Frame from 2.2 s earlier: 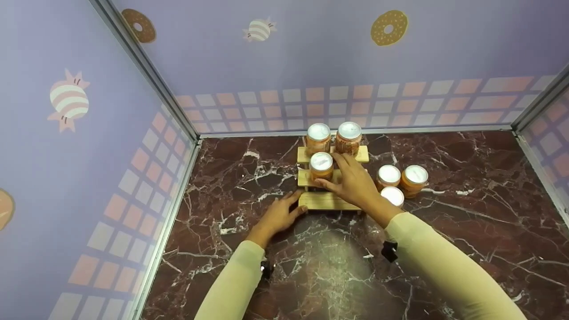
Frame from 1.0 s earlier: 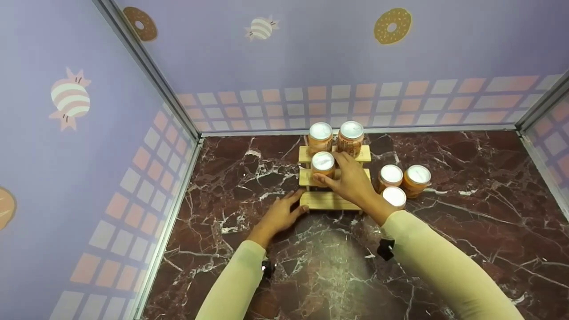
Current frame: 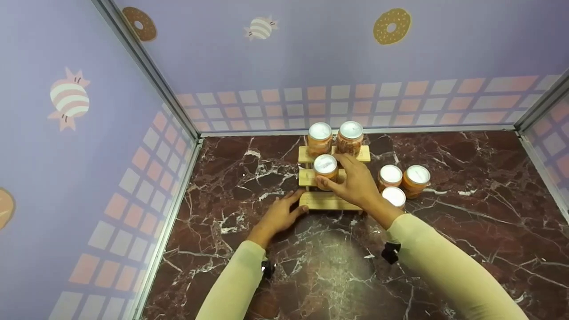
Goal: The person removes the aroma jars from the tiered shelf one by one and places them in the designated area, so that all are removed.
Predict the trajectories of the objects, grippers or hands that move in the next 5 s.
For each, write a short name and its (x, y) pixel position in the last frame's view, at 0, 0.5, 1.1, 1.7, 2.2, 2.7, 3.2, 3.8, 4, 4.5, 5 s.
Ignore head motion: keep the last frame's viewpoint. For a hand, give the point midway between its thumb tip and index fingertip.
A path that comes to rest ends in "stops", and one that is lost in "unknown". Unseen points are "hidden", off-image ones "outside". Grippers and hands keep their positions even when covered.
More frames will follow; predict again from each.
orange aroma jar with white lid: (325, 171) (332, 171) (347, 170) (362, 169) (372, 170) (382, 170) (389, 170) (401, 173) (404, 175) (412, 178) (419, 182)
right hand: (321, 165) (329, 164) (343, 163) (358, 164) (370, 163) (379, 164) (387, 165) (399, 167) (402, 169) (410, 172) (417, 175)

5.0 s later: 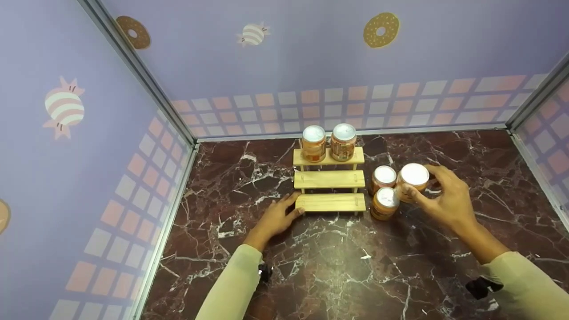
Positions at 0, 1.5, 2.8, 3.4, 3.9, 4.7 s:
orange aroma jar with white lid: (412, 182) (419, 197) (414, 203) stops
right hand: (410, 175) (417, 191) (412, 196) stops

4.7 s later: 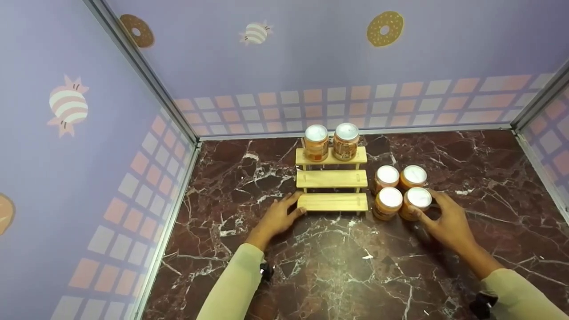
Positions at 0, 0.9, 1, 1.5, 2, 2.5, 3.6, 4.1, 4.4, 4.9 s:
orange aroma jar with white lid: (416, 203) (406, 210) stops
right hand: (414, 196) (419, 190) (418, 188) (406, 175) (387, 167) (373, 159) (353, 145) (350, 140) (346, 138) (343, 137)

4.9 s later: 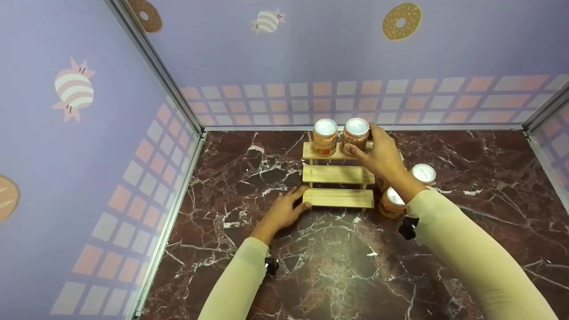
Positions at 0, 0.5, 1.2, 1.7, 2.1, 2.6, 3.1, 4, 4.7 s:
orange aroma jar with white lid and printed label: (356, 136) (356, 136) (356, 137) (361, 136) (366, 139) (373, 147) (381, 155) (384, 173) (385, 190)
right hand: (353, 132) (351, 131) (353, 130) (356, 130) (361, 134) (368, 142) (376, 152) (380, 170) (382, 184)

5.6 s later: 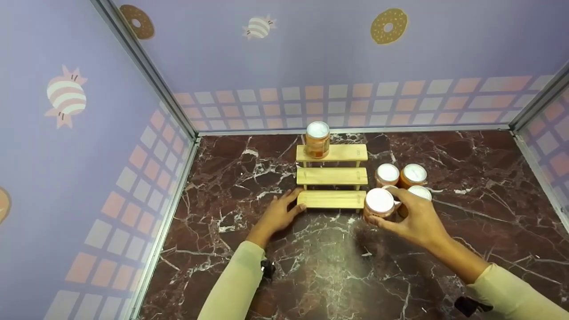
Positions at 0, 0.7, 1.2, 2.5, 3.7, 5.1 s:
orange aroma jar with white lid and printed label: (378, 205) (379, 218) (383, 224) stops
right hand: (374, 201) (376, 214) (380, 220) (387, 219) (386, 220) (389, 215)

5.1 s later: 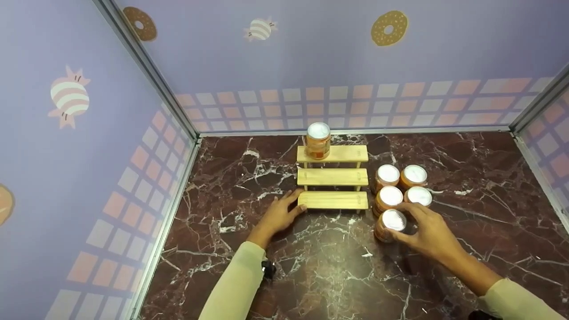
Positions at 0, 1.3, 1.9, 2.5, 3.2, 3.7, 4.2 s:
right hand: (389, 216) (367, 183) (353, 167) (343, 156) (331, 147) (323, 139) (318, 137)

